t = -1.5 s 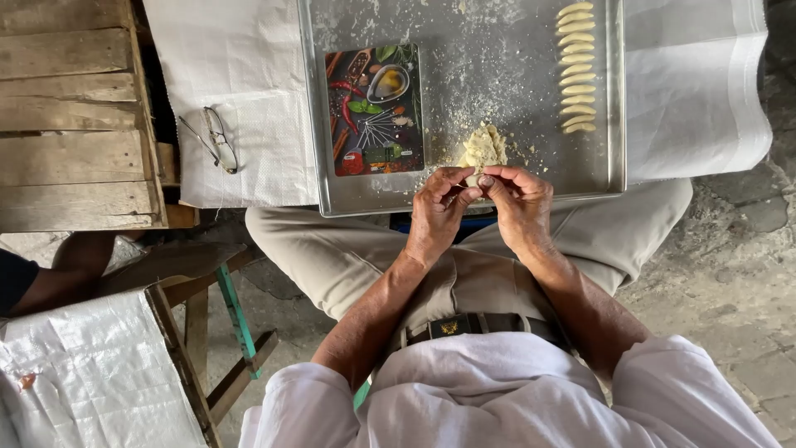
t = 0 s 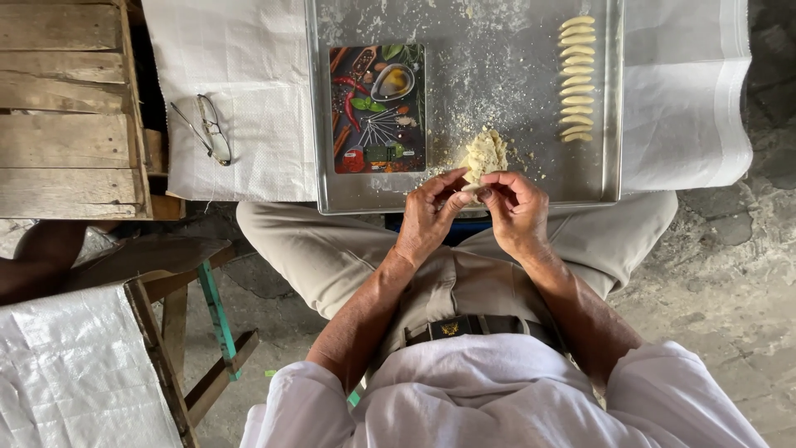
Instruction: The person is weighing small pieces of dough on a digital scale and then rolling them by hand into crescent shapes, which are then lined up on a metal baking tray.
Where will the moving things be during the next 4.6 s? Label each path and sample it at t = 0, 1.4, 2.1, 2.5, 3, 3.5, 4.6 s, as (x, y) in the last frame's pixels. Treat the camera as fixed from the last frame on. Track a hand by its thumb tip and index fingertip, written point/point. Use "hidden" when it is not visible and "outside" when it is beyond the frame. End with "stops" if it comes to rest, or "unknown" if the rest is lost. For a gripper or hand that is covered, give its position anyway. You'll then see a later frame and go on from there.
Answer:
small pale dough piece: (474, 188) (480, 192) (478, 188) (466, 183) (462, 177) hidden (458, 170)
left hand: (469, 193)/(465, 167) (478, 197)/(478, 177) (471, 195)/(472, 182) (468, 189)/(467, 176) (471, 181)/(471, 163) (450, 167)/(508, 135) (394, 145)/(462, 102)
right hand: (483, 188)/(485, 178) (482, 192)/(481, 181) (482, 186)/(480, 179) (476, 193)/(480, 187) (486, 186)/(493, 174) (437, 227)/(423, 141) (464, 187)/(468, 149)

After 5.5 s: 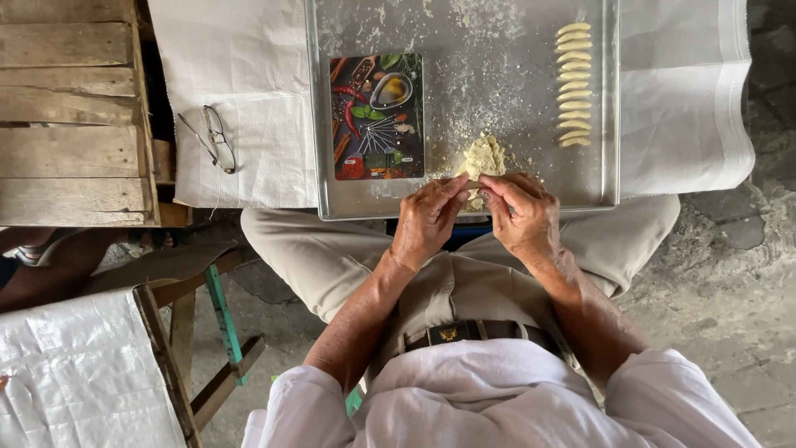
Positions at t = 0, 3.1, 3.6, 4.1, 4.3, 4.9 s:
small pale dough piece: (474, 185) (571, 149) stops
small pale dough piece: hidden hidden hidden (466, 157) (466, 158) (491, 193)
left hand: (466, 192)/(468, 174) (453, 223)/(453, 219) (479, 170)/(477, 161) (464, 158)/(472, 152) (467, 157)/(465, 149) (498, 205)/(496, 180)
right hand: (483, 186)/(481, 179) (522, 168)/(520, 165) (479, 177)/(480, 166) (485, 178)/(484, 168) (496, 174)/(491, 167) (491, 192)/(495, 188)

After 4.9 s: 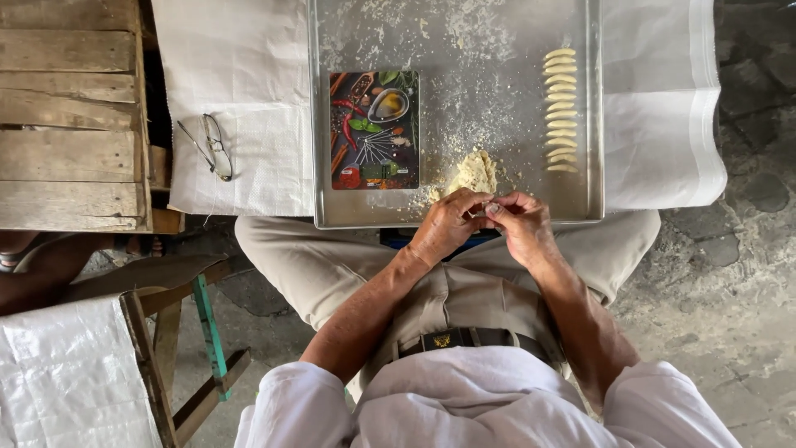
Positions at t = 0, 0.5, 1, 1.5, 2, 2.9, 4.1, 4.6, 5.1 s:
small pale dough piece: (486, 208) (481, 206) (455, 194) (446, 187) (445, 196) (340, 113) (374, 132) stops
left hand: (493, 219)/(492, 195) (487, 209)/(485, 196) (443, 195)/(452, 186) (411, 171)/(412, 156) (438, 200)/(448, 197) (344, 132)/(346, 118) (326, 136)/(308, 114) (327, 136)/(311, 116) (376, 141)/(373, 122)
right hand: (486, 207)/(490, 203) (483, 207)/(477, 203) (475, 202)/(474, 201) (513, 187)/(496, 198) (543, 182)/(524, 191) (521, 176)/(509, 187) (514, 180)/(506, 188) stops

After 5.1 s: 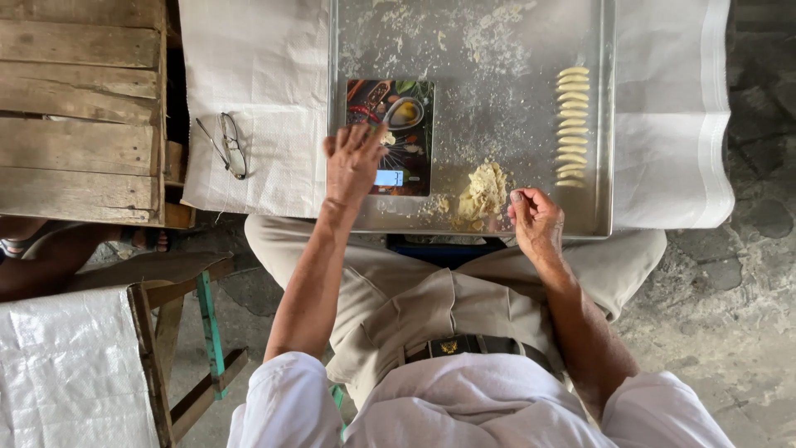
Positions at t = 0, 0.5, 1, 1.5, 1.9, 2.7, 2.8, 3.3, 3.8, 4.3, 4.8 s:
small pale dough piece: (387, 137) (441, 170) (475, 195) (477, 197) (492, 203) (480, 201) (480, 201) (479, 201) (487, 199) (492, 194) (496, 161)
left hand: (387, 147)/(385, 127) (412, 177)/(430, 171) (474, 205)/(481, 193) (471, 192)/(482, 208) (494, 196)/(491, 226) (486, 197)/(487, 210) (493, 202)/(495, 216) (476, 199)/(478, 207) (485, 193)/(488, 213) (486, 190)/(488, 198) (503, 160)/(500, 138)
right hand: (517, 193)/(512, 194) (483, 189)/(475, 183) (478, 201)/(475, 196) (478, 203)/(471, 187) (485, 204)/(473, 195) (475, 213)/(475, 188) (481, 213)/(479, 188) (478, 203)/(476, 193) (486, 203)/(484, 194) (492, 191)/(490, 194) (497, 167)/(489, 163)

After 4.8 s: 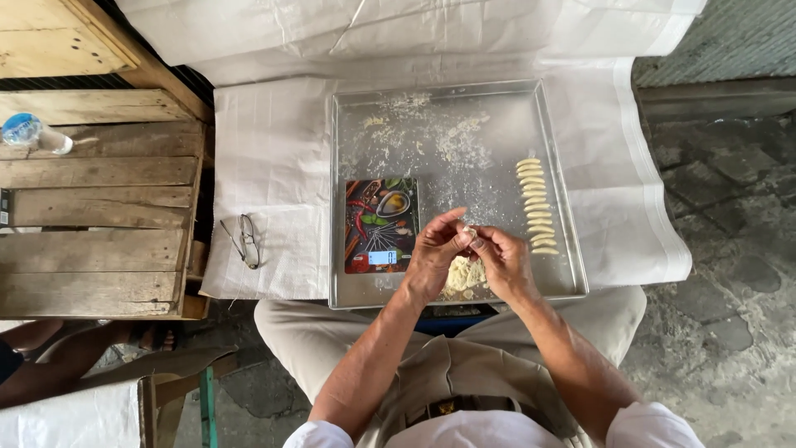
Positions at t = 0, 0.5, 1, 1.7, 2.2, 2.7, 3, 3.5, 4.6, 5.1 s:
small pale dough piece: (468, 233) (469, 230) (474, 239) (468, 238) (466, 250) (462, 252) (467, 262) (468, 251) stops
left hand: (473, 231)/(470, 215) (461, 235)/(467, 225) (468, 243)/(465, 231) (465, 238)/(462, 218) (466, 250)/(469, 244) (467, 251)/(463, 246) (468, 257)/(468, 261) (466, 249)/(465, 252) (463, 256)/(463, 252) (463, 258)/(467, 262)
right hand: (472, 238)/(465, 235) (476, 235)/(466, 235) (477, 237)/(467, 233) (466, 246)/(466, 241) (472, 247)/(465, 253) (463, 253)/(460, 248) (472, 256)/(466, 255) stops

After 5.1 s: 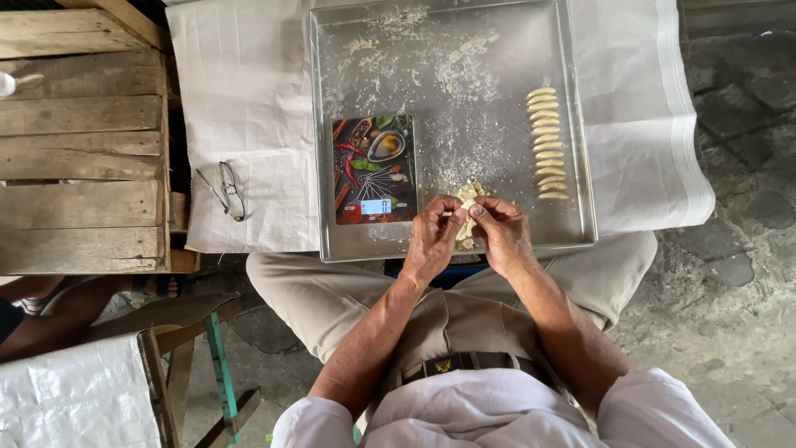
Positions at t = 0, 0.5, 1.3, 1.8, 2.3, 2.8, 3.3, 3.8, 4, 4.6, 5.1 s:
left hand: (462, 209)/(466, 213) (470, 207)/(469, 201) (464, 197)/(466, 195) (466, 201)/(470, 201) (463, 210)/(462, 187) (461, 205)/(464, 203) (470, 217)/(468, 205) (472, 208)/(474, 212) (466, 206)/(462, 194) (457, 214)/(464, 219) (461, 215)/(465, 220)
right hand: (470, 206)/(471, 203) (478, 203)/(479, 197) (480, 196)/(483, 189) (471, 200)/(474, 194) (465, 208)/(463, 205) (461, 211)/(468, 196) (471, 215)/(470, 215) (481, 209)/(479, 199) (477, 213)/(472, 205) (458, 223)/(467, 221) (471, 216)/(472, 217)

